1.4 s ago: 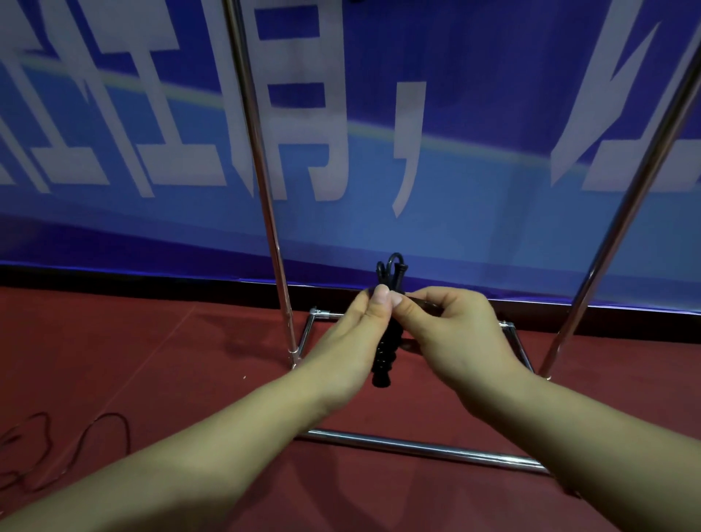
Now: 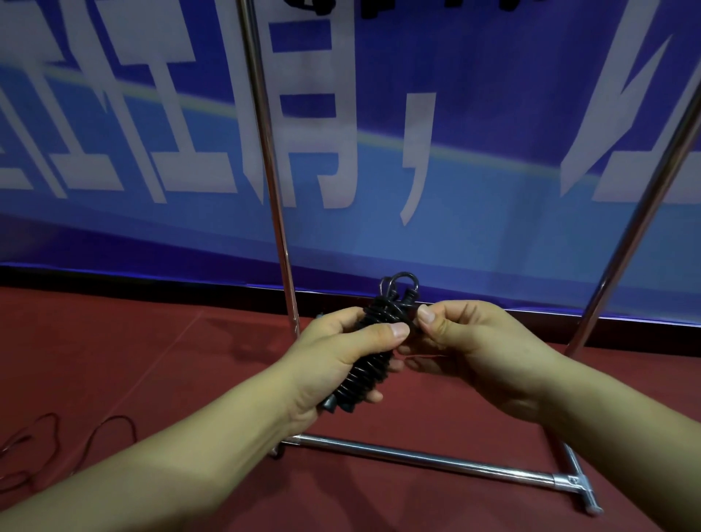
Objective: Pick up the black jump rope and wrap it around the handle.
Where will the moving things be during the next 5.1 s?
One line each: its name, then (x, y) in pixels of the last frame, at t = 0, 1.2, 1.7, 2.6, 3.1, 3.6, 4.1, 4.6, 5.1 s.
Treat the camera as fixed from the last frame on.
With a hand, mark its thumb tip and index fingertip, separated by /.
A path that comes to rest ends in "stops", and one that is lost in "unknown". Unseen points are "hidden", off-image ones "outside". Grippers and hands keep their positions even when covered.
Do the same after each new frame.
black jump rope, coiled bundle: (375, 347) (367, 345) (375, 345) (387, 358) (387, 365) (395, 361) (394, 365) (394, 378) (400, 382)
left hand: (417, 333)/(406, 325) (402, 290)/(405, 308) (403, 289)/(416, 312) (392, 307)/(426, 326) (405, 309)/(419, 335) (411, 300)/(428, 325) (416, 300)/(427, 338) (415, 303)/(433, 350) (424, 305)/(437, 358)
right hand: (416, 311)/(401, 331) (405, 305)/(394, 320) (416, 310)/(413, 333) (419, 307)/(422, 326) (420, 300)/(426, 326) (427, 287)/(426, 303) (423, 305)/(426, 298) (429, 293)/(408, 299) (432, 286)/(443, 320)

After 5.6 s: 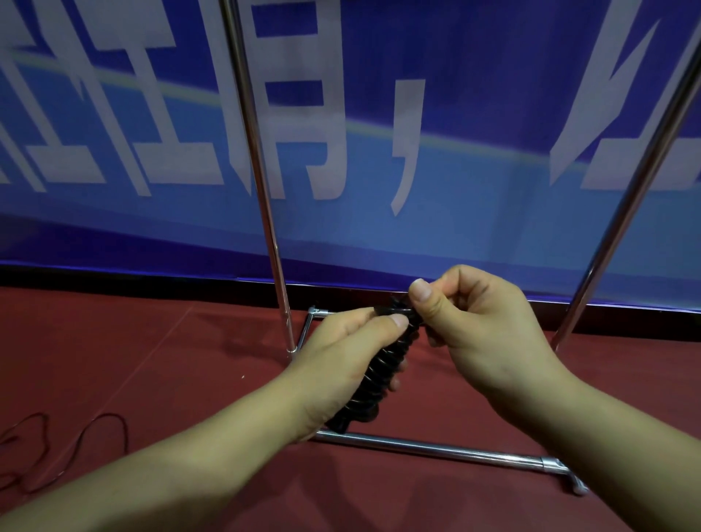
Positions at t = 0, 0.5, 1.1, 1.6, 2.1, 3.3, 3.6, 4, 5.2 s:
black jump rope, coiled bundle: (380, 366) (372, 326) (375, 330) (373, 257) (332, 129) outside outside outside outside
left hand: (404, 318)/(413, 341) (398, 303)/(394, 334) (418, 328)/(396, 340) (414, 228)/(378, 276) (353, 6)/(332, 107) outside outside outside outside
right hand: (414, 281)/(428, 309) (415, 274)/(415, 312) (403, 314)/(393, 313) (435, 208)/(428, 210) outside outside outside outside (127, 503)/(146, 505)

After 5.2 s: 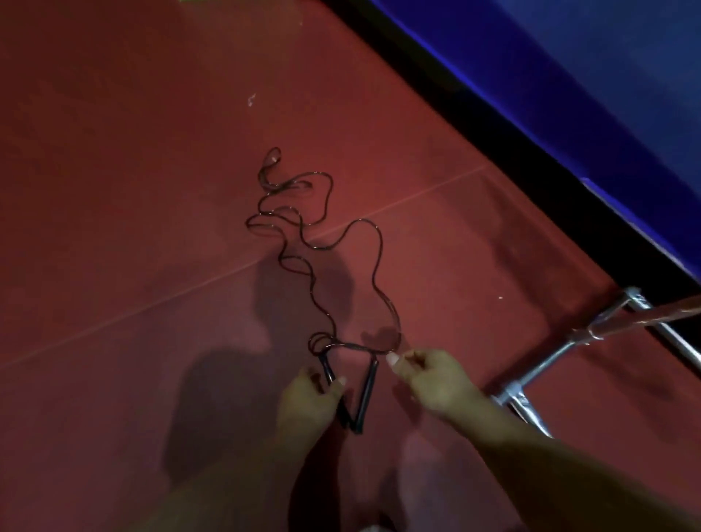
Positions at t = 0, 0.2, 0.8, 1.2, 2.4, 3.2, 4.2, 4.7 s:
black jump rope with long loose cord: (320, 291) (324, 306) (427, 386) outside outside hidden hidden outside
left hand: (347, 380)/(322, 378) (347, 366)/(334, 373) (438, 398)/(450, 398) outside unknown
right hand: (387, 360)/(401, 380) (381, 373)/(378, 391) (511, 382)/(457, 406) outside unknown

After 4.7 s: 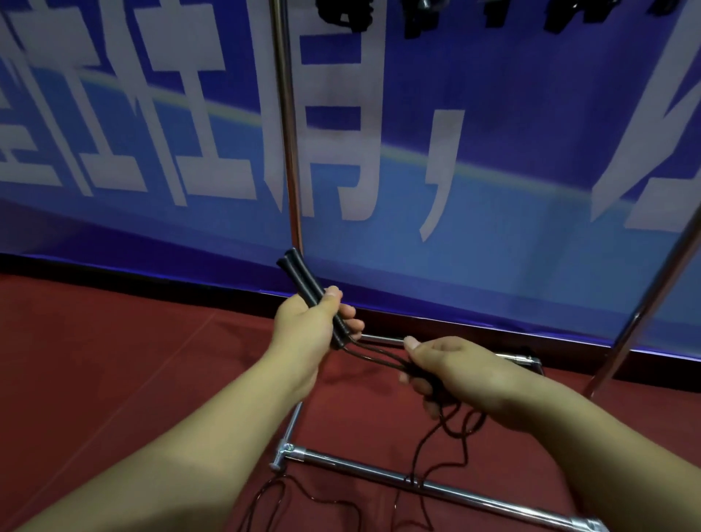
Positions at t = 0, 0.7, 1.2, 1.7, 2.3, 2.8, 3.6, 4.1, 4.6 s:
black jump rope with long loose cord: (318, 302) (331, 313) (403, 370) (410, 358) (348, 353) (377, 354) (385, 355) (380, 358) (410, 396)
left hand: (334, 286)/(340, 294) (344, 315)/(355, 313) (421, 317)/(423, 374) (425, 362)/(428, 366) (350, 355)/(349, 372) (382, 354)/(375, 381) (392, 360)/(387, 385) (386, 366)/(376, 394) (414, 400)/(395, 433)
right hand: (401, 335)/(401, 382) (444, 307)/(432, 318) (420, 309)/(434, 340) (429, 298)/(442, 339) (474, 351)/(519, 373) (489, 310)/(491, 332) (481, 331)/(492, 351) (486, 306)/(502, 339) (477, 304)/(489, 331)

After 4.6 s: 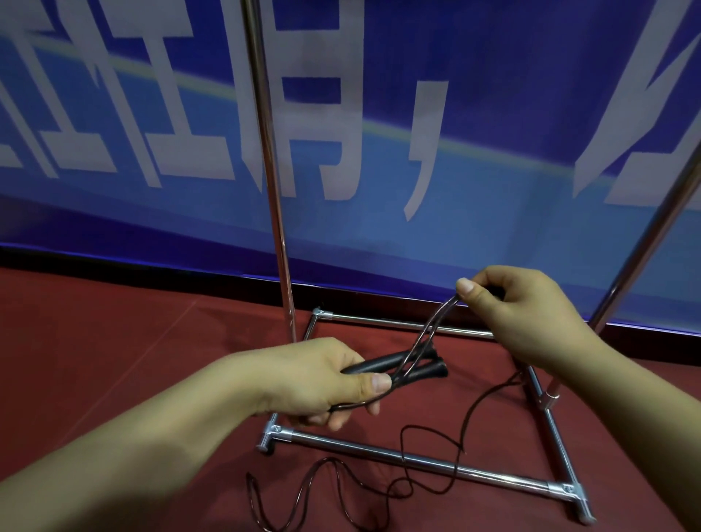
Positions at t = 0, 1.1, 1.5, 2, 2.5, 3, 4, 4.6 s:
black jump rope with long loose cord: (390, 373) (339, 282) (335, 298) (372, 357) (411, 387) (427, 370) (350, 287) (348, 285)
left hand: (394, 377)/(376, 410) (338, 287)/(337, 319) (336, 302)/(322, 333) (370, 367)/(343, 385) (405, 405)/(369, 403) (417, 388)/(390, 404) (345, 295)/(347, 326) (342, 292)/(340, 322)
right hand: (458, 279)/(470, 306) (411, 313)/(422, 334) (411, 296)/(411, 330) (426, 288)/(418, 327) (416, 300)/(429, 332) (437, 333)/(426, 334) (406, 299)/(423, 321) (415, 288)/(426, 306)

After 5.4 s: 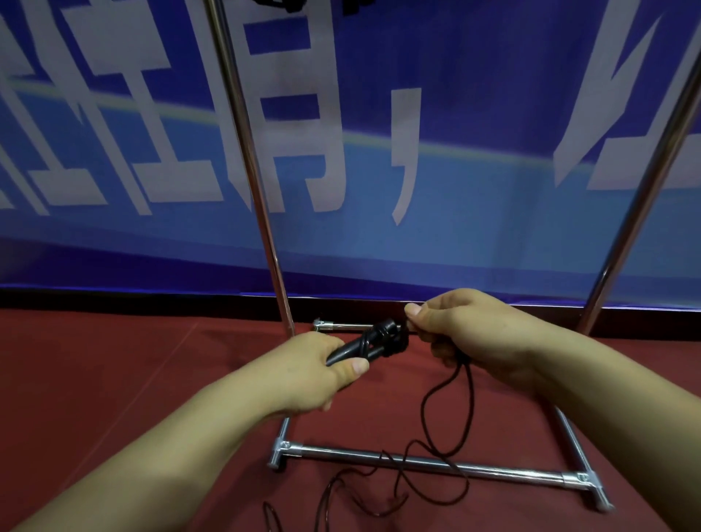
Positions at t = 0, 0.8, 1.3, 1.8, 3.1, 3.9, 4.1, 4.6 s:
black jump rope with long loose cord: (368, 346) (399, 393) (387, 345) (374, 295) (322, 309) (400, 376) (413, 390) (432, 365)
left hand: (365, 357)/(342, 378) (395, 404)/(355, 412) unknown
right hand: (401, 307)/(415, 335) (406, 352)/(424, 341) unknown

